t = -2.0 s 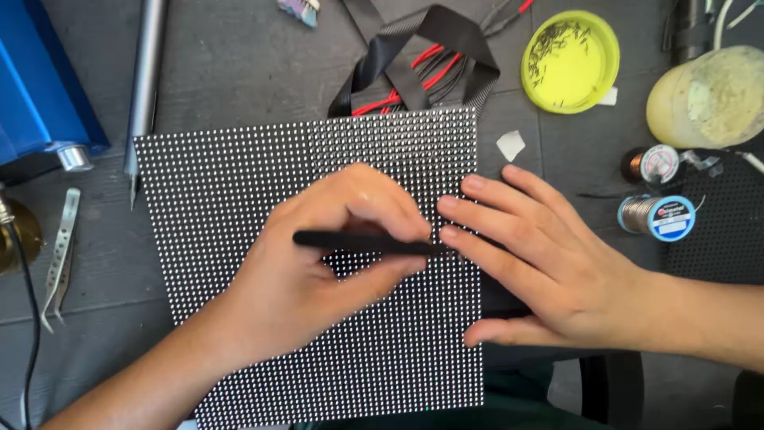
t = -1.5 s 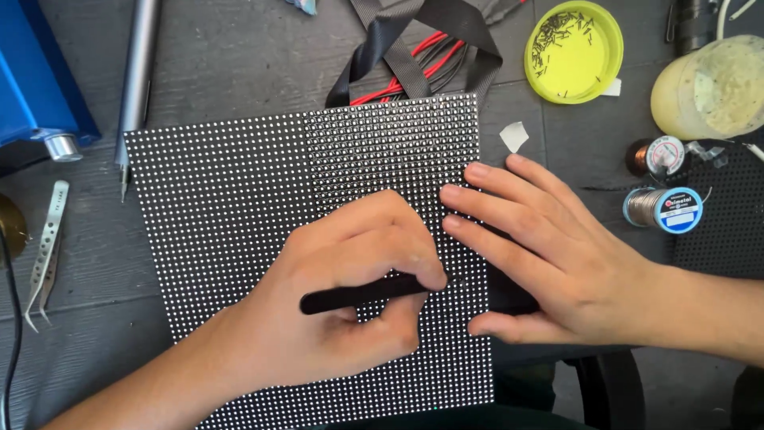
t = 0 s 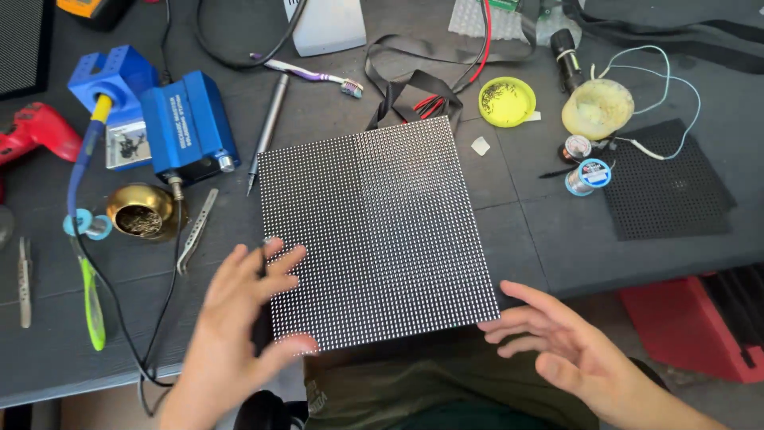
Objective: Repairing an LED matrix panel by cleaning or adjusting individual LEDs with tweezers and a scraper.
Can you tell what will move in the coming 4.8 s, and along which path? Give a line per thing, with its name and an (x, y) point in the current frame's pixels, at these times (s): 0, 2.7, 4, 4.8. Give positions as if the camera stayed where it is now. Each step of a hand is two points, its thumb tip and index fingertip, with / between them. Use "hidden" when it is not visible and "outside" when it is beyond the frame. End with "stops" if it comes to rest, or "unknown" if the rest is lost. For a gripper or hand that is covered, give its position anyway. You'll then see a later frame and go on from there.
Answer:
square LED matrix panel: (372, 233) (128, 146) (406, 250) (396, 248)
black tweezers: (261, 305) (10, 363) (232, 289) (586, 76)
yellow lid with small screws: (506, 102) (506, 102) (506, 102) (548, 97)
left hand: (317, 349)/(295, 286) (63, 284)/(12, 335) (296, 276)/(252, 279) (593, 132)/(588, 71)
right hand: (542, 357)/(503, 287) outside (501, 297)/(465, 292) (475, 333)/(438, 341)

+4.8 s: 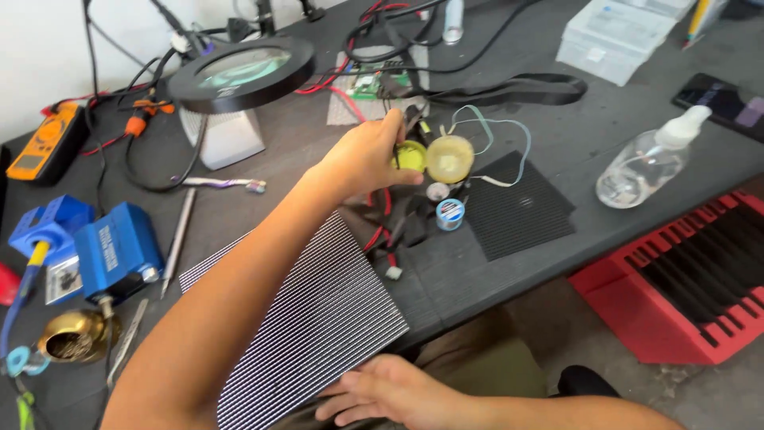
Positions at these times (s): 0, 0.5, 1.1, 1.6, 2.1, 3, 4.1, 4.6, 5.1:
square LED matrix panel: (298, 317) (291, 306) (281, 291) (281, 291) (259, 278) stops
black tweezers: (395, 146) hidden hidden hidden (188, 273) (148, 266) (193, 295) (210, 307) (205, 316)
yellow lid with small screws: (408, 158) (442, 124) (563, 138) (553, 137) (553, 137) hidden hidden hidden hidden
left hand: (419, 184)/(395, 142) (452, 147)/(436, 101) (569, 163)/(569, 110) (343, 211)/(318, 162) (233, 280)/(205, 264) (166, 246)/(210, 236) (220, 285)/(221, 290) (231, 301)/(233, 289) (223, 306)/(212, 302)

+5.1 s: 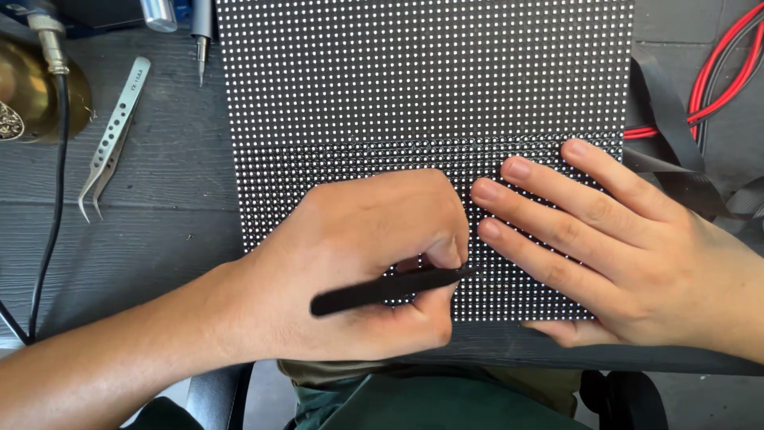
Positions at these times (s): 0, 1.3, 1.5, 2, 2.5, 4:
black tweezers: (392, 287) (362, 309) (360, 315) (356, 318) (357, 319) (361, 308)
left hand: (427, 268)/(429, 276) (406, 280)/(416, 287) (408, 280)/(402, 291) (418, 281)/(401, 297) (417, 278)/(407, 296) (420, 282)/(408, 297)

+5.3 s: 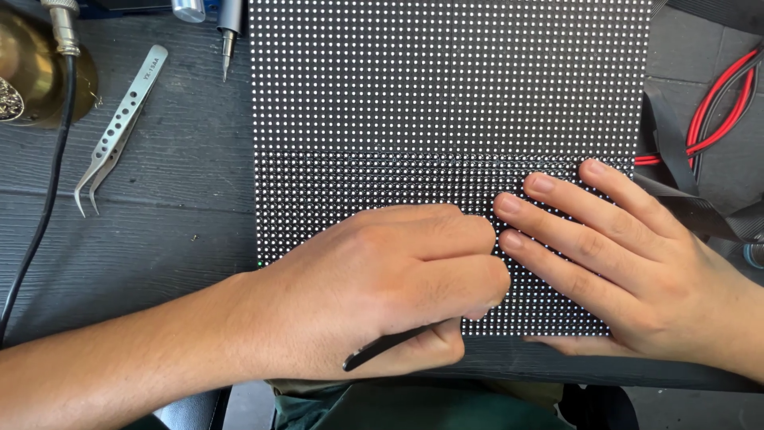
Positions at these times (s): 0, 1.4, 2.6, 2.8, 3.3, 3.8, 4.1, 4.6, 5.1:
left hand: (479, 318)/(448, 317) (476, 307)/(456, 318) (471, 299)/(456, 320) (477, 306)/(457, 321) (485, 315)/(458, 316) (484, 313)/(466, 320) (482, 310)/(462, 321) (485, 305)/(463, 318) (489, 318)/(467, 321)

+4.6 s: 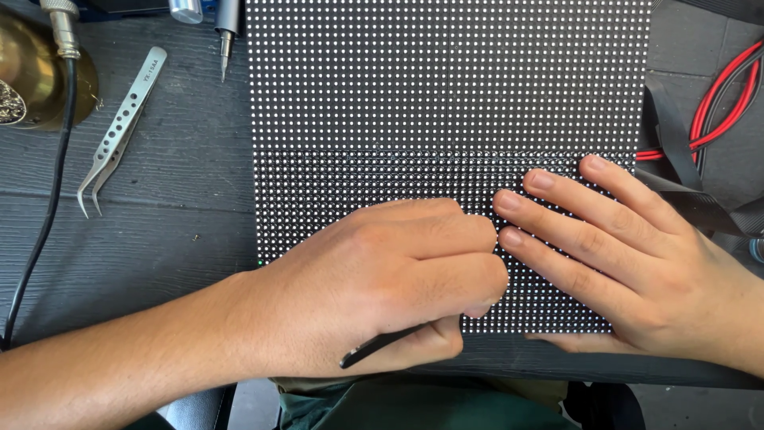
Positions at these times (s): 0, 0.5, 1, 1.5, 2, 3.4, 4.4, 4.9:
black tweezers: (396, 334) (400, 340) (401, 336) (404, 343) (404, 338) (391, 360) stops

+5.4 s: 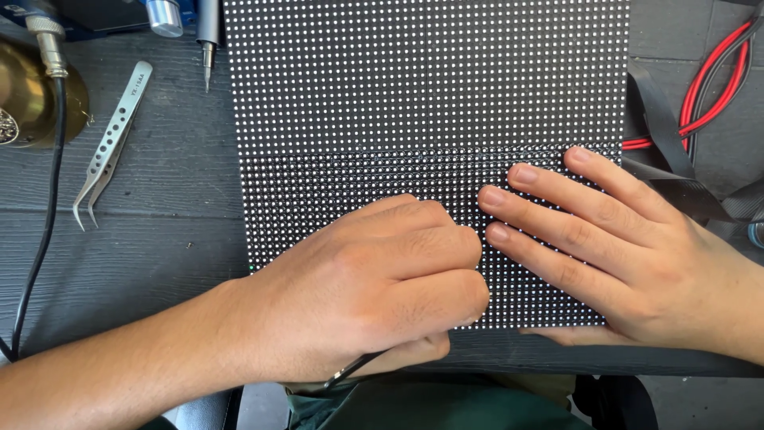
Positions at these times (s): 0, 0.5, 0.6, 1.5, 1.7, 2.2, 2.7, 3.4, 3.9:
black tweezers: (368, 357) (404, 319) (413, 303) (415, 285) (414, 286) (412, 287) (416, 287) (415, 283) (413, 280)
left hand: (454, 290)/(448, 314) (457, 302)/(469, 299) (444, 298)/(458, 281) (435, 286)/(455, 282) (432, 284)/(452, 280) (436, 284)/(454, 283) (435, 289)/(455, 285) (439, 283)/(460, 279) (432, 280)/(458, 272)

